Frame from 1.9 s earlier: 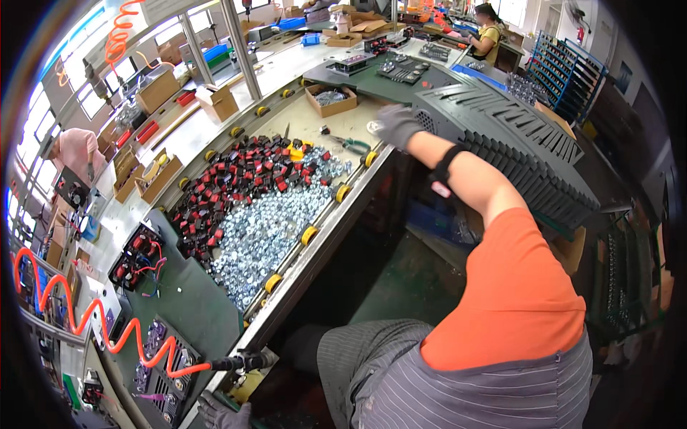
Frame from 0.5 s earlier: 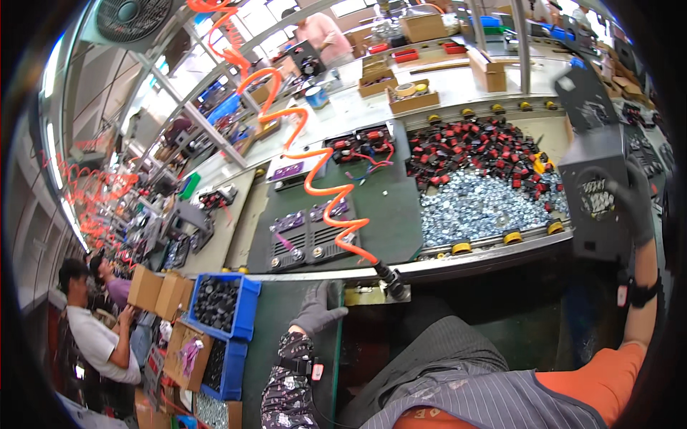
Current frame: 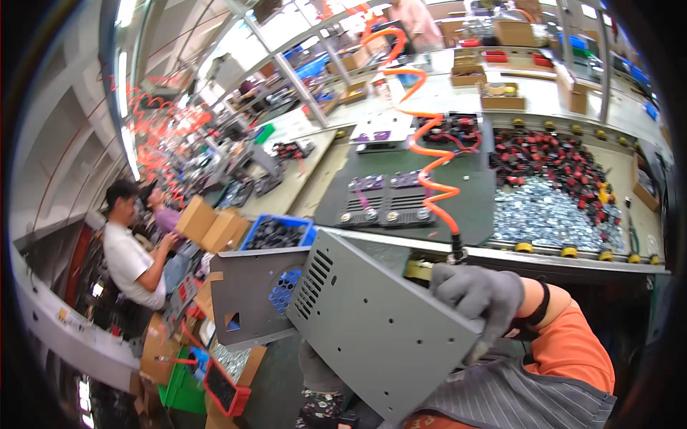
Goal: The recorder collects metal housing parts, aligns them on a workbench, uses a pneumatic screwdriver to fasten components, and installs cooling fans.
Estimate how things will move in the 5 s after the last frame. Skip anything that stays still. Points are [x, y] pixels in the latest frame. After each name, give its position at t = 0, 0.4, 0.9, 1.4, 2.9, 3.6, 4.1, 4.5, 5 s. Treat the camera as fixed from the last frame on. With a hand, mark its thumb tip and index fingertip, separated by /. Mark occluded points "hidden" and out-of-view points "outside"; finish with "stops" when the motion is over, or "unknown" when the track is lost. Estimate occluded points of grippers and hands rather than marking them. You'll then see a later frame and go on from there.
gray vented metal plate: [381, 325] [343, 345] [355, 298] [355, 301] [353, 291] stops
gray vented metal plate: [258, 295] [270, 390] [325, 359] [334, 348] [335, 342] stops
left hand: [313, 334]/[335, 319] [235, 381]/[240, 365] [333, 388]/[337, 372] [374, 388]/[364, 367] [306, 353]/[314, 342] [303, 352]/[311, 341] [332, 349]/[298, 321] [338, 331]/[323, 308] [331, 333]/[325, 316]
right hand: [475, 364]/[461, 341] [408, 312]/[399, 312] [390, 283]/[394, 276] [375, 292]/[376, 270] [283, 259]/[274, 247] [269, 247]/[266, 241] [335, 334]/[315, 324] [355, 318]/[335, 289] [361, 297]/[352, 288]

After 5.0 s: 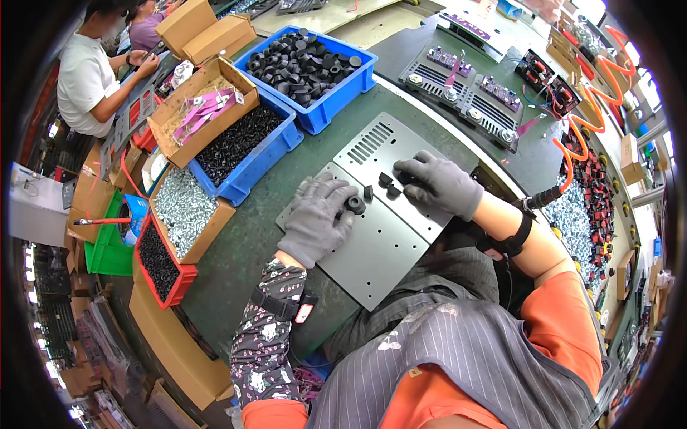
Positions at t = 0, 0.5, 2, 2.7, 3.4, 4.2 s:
pneumatic screwdriver: [539, 201] [539, 201] [539, 186] [500, 103] [502, 102] [506, 110]
handful of silver screws: hidden hidden hidden hidden [179, 203] [163, 223]
left hand: [349, 217]/[351, 192] [339, 229]/[333, 197] [240, 253]/[245, 234] [207, 234]/[209, 222] [187, 206]/[188, 199] [154, 215]/[155, 211]
right hand: [413, 188]/[404, 169] [360, 109]/[358, 101] [517, 198]/[526, 177] [477, 116]/[491, 81] [477, 114]/[481, 98] [480, 114]/[485, 99]

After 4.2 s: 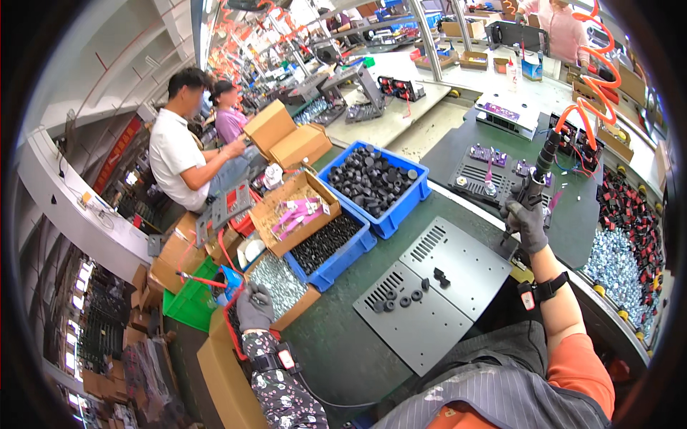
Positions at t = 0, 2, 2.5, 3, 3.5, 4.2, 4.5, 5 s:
pneumatic screwdriver: [530, 193] [399, 258] [333, 255] [312, 265] [311, 266] [392, 306] [435, 294] [467, 223]
black rubber foot: [378, 308] [375, 307] [358, 302] [368, 307] stops
handful of silver screws: [255, 294] hidden hidden hidden [344, 306] [392, 320] [405, 319] hidden
left hand: [248, 287]/[250, 283] [372, 307]/[369, 301] [361, 309]/[355, 297] [374, 311]/[364, 309] [355, 303]/[353, 300] [380, 315]/[399, 320] [393, 308]/[412, 320] [395, 292]/[394, 285]
right hand: [511, 203]/[515, 187] [411, 257]/[402, 240] [337, 262]/[339, 244] [325, 290]/[317, 266] [321, 292]/[313, 267] [422, 300]/[415, 265] [450, 296]/[450, 266] [458, 227]/[450, 213]

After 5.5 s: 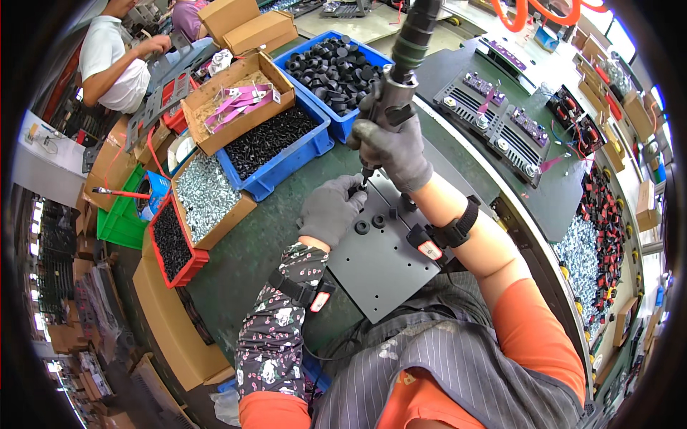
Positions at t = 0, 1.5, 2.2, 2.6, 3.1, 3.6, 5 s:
pneumatic screwdriver: [395, 94] [547, 201] [514, 143] [421, 84] [379, 94] [445, 85] [535, 207]
black rubber foot: [378, 221] hidden [373, 211] [375, 177] [378, 175] stops
handful of silver screws: hidden [375, 245] hidden hidden hidden hidden [388, 253]
left hand: [362, 196]/[356, 183] [363, 241]/[383, 231] [375, 218]/[364, 201] [381, 180]/[373, 167] [382, 178]/[370, 169] [338, 151]/[342, 145] [381, 242]/[400, 241]
right hand: [354, 127]/[361, 99] [497, 239]/[487, 180] [492, 153]/[477, 136] [385, 107]/[391, 84] [356, 125]/[359, 108] [404, 118]/[412, 87] [497, 235]/[487, 186]

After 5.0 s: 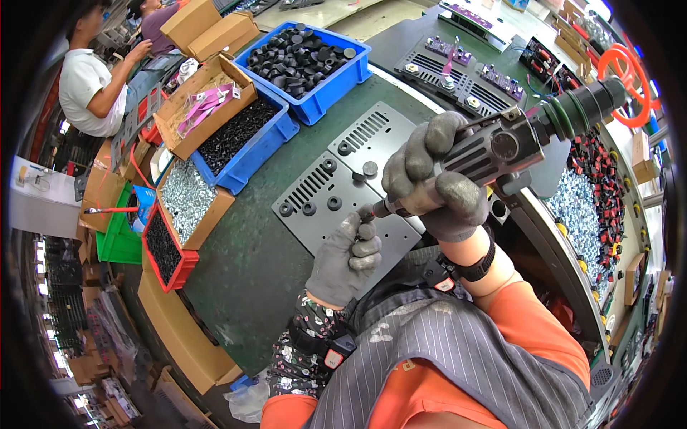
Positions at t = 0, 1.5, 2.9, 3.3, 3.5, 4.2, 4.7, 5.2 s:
pneumatic screwdriver: [494, 148] [395, 33] [379, 45] [372, 39] [412, 27] [535, 155] [562, 185] [547, 166]
black rubber foot: [369, 168] [383, 111] stops
handful of silver screws: [359, 225] hidden hidden [300, 171] [295, 210] [370, 212] [387, 212] [396, 218]
left hand: [350, 214]/[370, 211] [390, 120]/[383, 113] [380, 119]/[373, 109] [305, 140]/[318, 135] [292, 182]/[304, 170] [360, 194]/[371, 230] [374, 194]/[381, 232] [386, 199]/[387, 232]
right hand: [452, 184]/[436, 135] [370, 56]/[374, 37] [361, 73]/[361, 54] [357, 64]/[358, 48] [380, 48]/[385, 32] [487, 193]/[476, 132] [510, 222]/[510, 167] [515, 193]/[505, 158]

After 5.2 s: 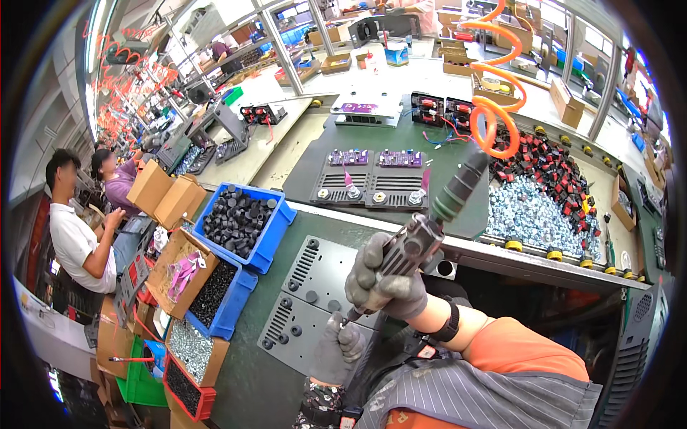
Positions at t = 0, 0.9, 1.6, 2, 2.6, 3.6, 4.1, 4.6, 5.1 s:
pneumatic screwdriver: [413, 241] [450, 193] [378, 196] [381, 192] [387, 227] [414, 228] [377, 240] [346, 267] [355, 251]
black rubber foot: [334, 306] [358, 300] [384, 260] [382, 269] hidden hidden hidden hidden hidden
black rubber foot: [311, 297] [311, 297] [311, 297] [311, 297] [311, 297] [342, 309] [358, 321] [351, 319] [354, 330]
handful of silver screws: [343, 324] hidden hidden [330, 301] [330, 333] hidden hidden hidden [307, 330]
left hand: [331, 313]/[340, 337] [368, 305]/[360, 290] [394, 265]/[386, 264] [327, 285]/[335, 276] [323, 323]/[331, 312] [336, 308]/[331, 301] [372, 322]/[364, 311] [375, 318]/[363, 313] [306, 316]/[311, 308]
right hand: [387, 282]/[376, 257] [431, 213]/[421, 197] [363, 237]/[358, 215] [367, 230]/[362, 210] [373, 260]/[354, 223] [404, 257]/[384, 234] [354, 282]/[347, 255] [340, 307]/[340, 298] [344, 295]/[327, 265]

